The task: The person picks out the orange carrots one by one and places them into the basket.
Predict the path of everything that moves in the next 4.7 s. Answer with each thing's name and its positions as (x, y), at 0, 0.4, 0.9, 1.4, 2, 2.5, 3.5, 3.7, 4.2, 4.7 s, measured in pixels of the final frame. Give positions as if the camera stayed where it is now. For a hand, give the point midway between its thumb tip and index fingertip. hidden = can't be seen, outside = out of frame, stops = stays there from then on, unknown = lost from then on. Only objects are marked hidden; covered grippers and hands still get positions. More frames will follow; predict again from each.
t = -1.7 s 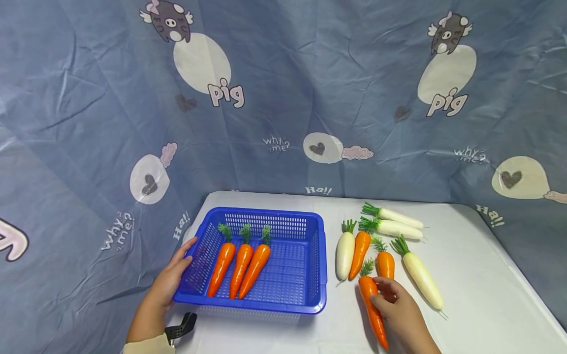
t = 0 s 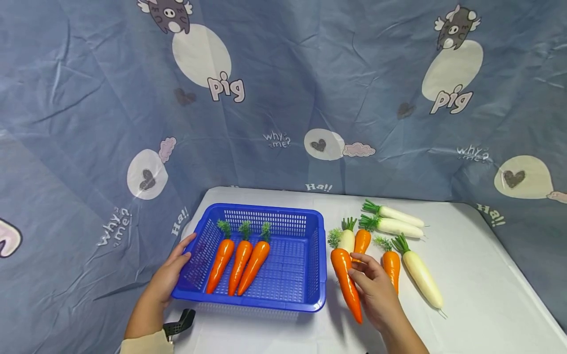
orange carrot: (346, 279) (340, 273) (330, 268) (314, 266) (298, 264) (291, 261) (271, 261) (269, 270) stops
right hand: (342, 262) (338, 255) (328, 251) (311, 247) (296, 246) (289, 242) (278, 245) stops

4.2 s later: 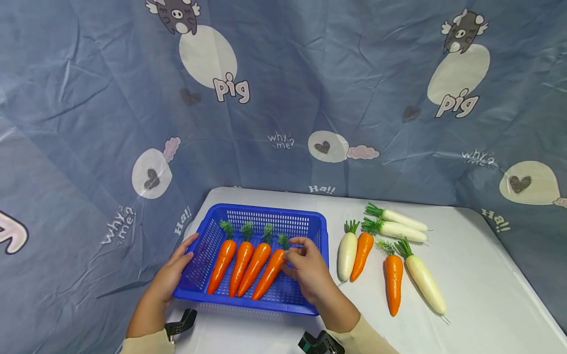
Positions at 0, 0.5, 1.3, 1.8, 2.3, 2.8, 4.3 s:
right hand: (281, 246) (282, 244) (298, 250) (318, 251) (335, 254) (348, 257) (391, 259)

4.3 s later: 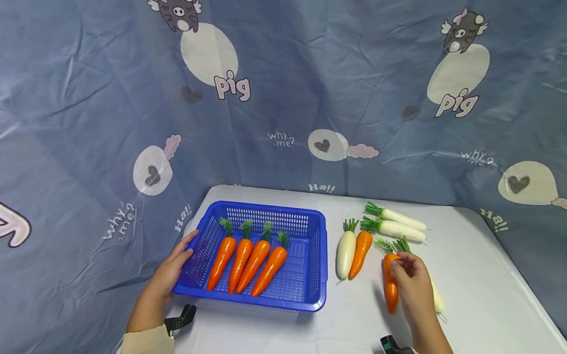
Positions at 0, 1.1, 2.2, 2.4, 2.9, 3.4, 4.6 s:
orange carrot: (391, 279) (393, 278) (395, 279) (395, 279) (395, 278) (391, 277) (364, 264)
right hand: (389, 257) (390, 263) (393, 268) (394, 268) (393, 268) (389, 267) (361, 257)

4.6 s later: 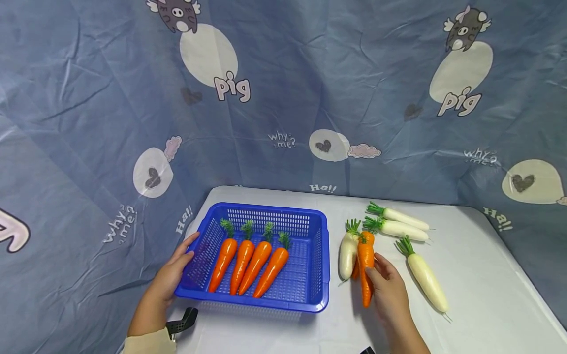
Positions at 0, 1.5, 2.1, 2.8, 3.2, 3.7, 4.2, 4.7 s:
orange carrot: (366, 265) (342, 257) (329, 255) (319, 251) (287, 269) stops
right hand: (363, 258) (338, 244) (326, 242) (316, 240) (317, 241) (317, 242) (319, 241) (322, 240)

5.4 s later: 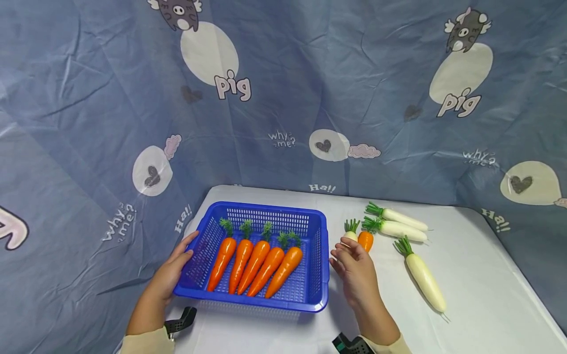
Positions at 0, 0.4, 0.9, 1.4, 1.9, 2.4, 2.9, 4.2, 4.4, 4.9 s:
right hand: (332, 243) (335, 245) (339, 249) (346, 250) (352, 250) (357, 249) (364, 249) (363, 246) (363, 245) (360, 242)

